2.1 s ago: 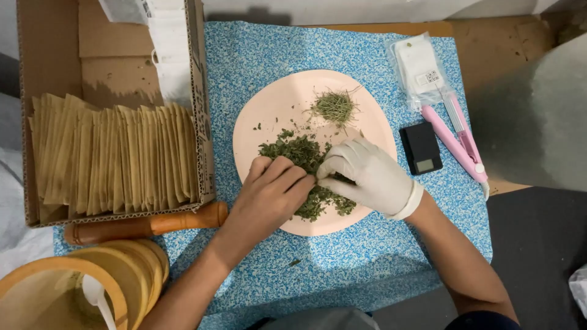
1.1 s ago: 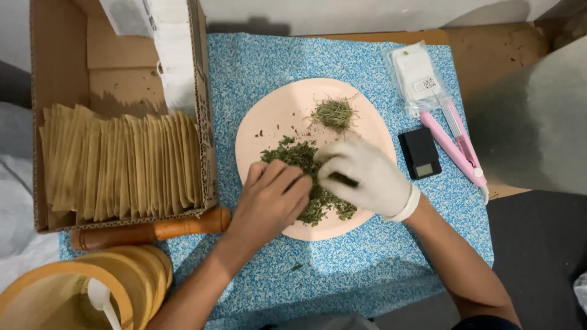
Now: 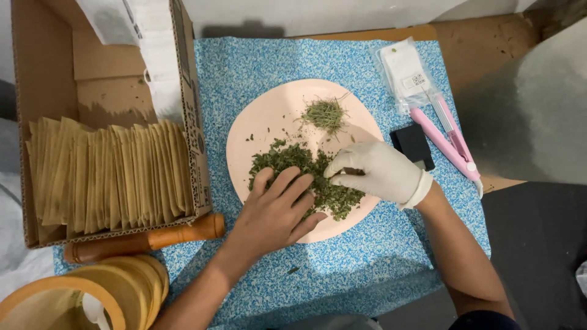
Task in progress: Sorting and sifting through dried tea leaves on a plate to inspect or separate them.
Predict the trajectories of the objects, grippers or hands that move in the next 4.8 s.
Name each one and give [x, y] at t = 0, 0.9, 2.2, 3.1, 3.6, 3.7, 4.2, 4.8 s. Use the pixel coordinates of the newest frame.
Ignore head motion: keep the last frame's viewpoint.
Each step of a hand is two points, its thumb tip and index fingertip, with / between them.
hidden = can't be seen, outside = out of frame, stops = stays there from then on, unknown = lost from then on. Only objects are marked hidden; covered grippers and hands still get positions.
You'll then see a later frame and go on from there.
left hand: [327, 219]/[309, 200] [329, 221]/[317, 194] [308, 191]/[316, 179] [308, 189]/[305, 192] [304, 188]/[300, 196] stops
right hand: [330, 179]/[327, 171] [342, 183]/[336, 173] [315, 180]/[320, 175] [312, 185]/[314, 181] [310, 189]/[313, 179] [308, 191]/[310, 181] [313, 184]/[312, 180] [309, 186]/[308, 183]

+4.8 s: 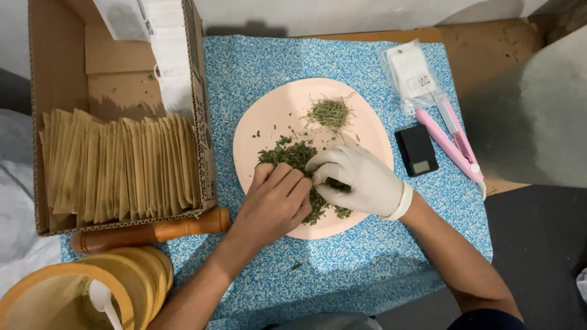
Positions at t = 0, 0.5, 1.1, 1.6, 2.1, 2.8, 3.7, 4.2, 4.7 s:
left hand: [309, 187]/[304, 196] [309, 188]/[302, 198] [322, 201]/[326, 191] [333, 216]/[326, 192] [328, 206]/[323, 192] [325, 199]/[327, 183] [316, 188]/[316, 188] [312, 185]/[315, 186] [308, 181]/[308, 184]
right hand: [314, 184]/[313, 180] [318, 176]/[315, 174] [353, 122]/[351, 102] [349, 187]/[353, 172] [347, 182]/[358, 176] [324, 197]/[330, 188] [317, 196]/[317, 179] [313, 185]/[314, 180] [318, 176]/[315, 171]

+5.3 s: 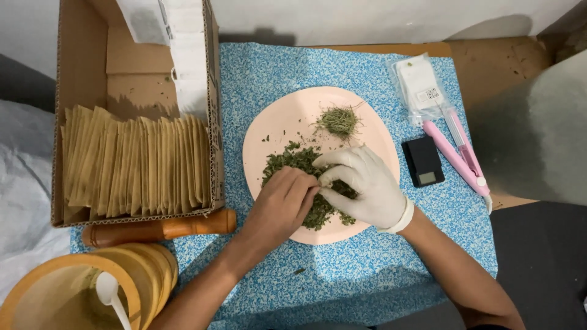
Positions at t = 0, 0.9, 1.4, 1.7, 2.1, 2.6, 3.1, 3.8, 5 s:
left hand: [318, 187]/[320, 190] [319, 185]/[319, 189] [315, 186]/[315, 192] [315, 186]/[311, 196] [316, 186]/[313, 195] [313, 181]/[317, 171] [327, 202]/[328, 187] [331, 208]/[331, 189] [331, 211]/[322, 190]
right hand: [318, 187]/[321, 182] [320, 185]/[318, 182] [317, 188]/[314, 176] [317, 184]/[318, 178] [321, 185]/[320, 182] [340, 122]/[344, 118] [353, 166]/[357, 167] [347, 179]/[339, 174] [341, 172]/[337, 168]

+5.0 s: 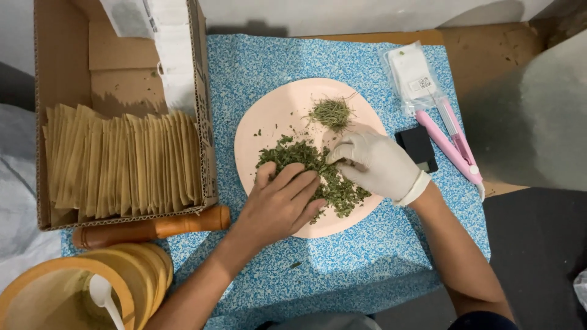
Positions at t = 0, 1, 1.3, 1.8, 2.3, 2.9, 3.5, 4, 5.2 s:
left hand: [325, 204]/[316, 183] [317, 185]/[316, 181] [313, 183]/[314, 182] [311, 186]/[317, 182] [302, 176]/[309, 178] [297, 172]/[300, 178] [308, 180]/[310, 179] [302, 184]/[327, 185] [311, 184]/[309, 185]
right hand: [335, 165]/[330, 161] [319, 181]/[316, 176] [320, 181]/[315, 175] [319, 183]/[314, 178] [322, 174]/[322, 165] [326, 174]/[330, 168] [326, 173]/[322, 171] [318, 187]/[316, 176] [317, 188]/[313, 176]

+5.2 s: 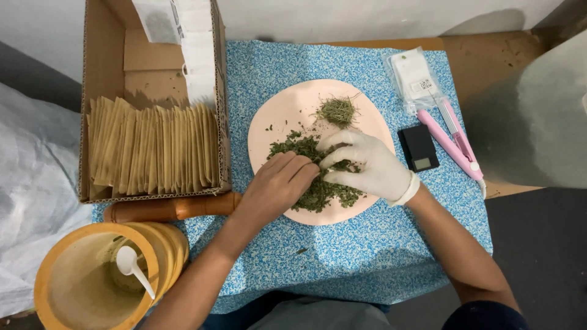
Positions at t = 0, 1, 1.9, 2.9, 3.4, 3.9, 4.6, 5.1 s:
left hand: [317, 173]/[315, 174] [317, 186]/[321, 178] [327, 191]/[316, 185] [319, 175]/[321, 171] [322, 177]/[324, 177] [317, 173]/[313, 177] stops
right hand: [322, 176]/[319, 165] [339, 138]/[340, 139] [330, 171]/[339, 164] [330, 176]/[335, 170] [331, 174]/[335, 170] [329, 177]/[332, 168] [353, 122]/[354, 118] [352, 147]/[352, 147]

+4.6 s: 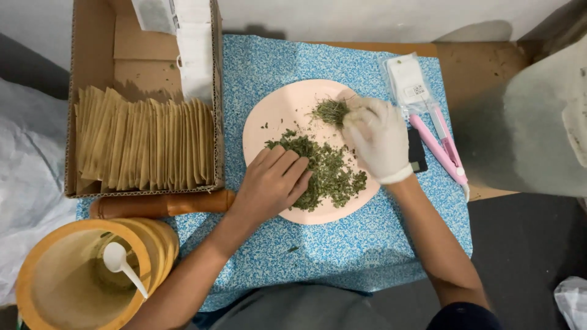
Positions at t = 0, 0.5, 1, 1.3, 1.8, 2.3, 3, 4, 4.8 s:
left hand: [312, 168]/[306, 167] [310, 171]/[310, 163] [309, 164]/[301, 155] [304, 163]/[300, 155] [285, 156]/[292, 158] [290, 162]/[292, 158] [301, 164]/[302, 167] [303, 167]/[305, 170] [307, 167]/[314, 161]
right hand: [348, 124]/[349, 120] [346, 148]/[346, 148] [332, 169]/[336, 159] [330, 167]/[336, 162] [308, 160]/[305, 152] [307, 161]/[308, 157] [312, 162]/[314, 160] [311, 167]/[310, 163] [310, 166]/[312, 155]

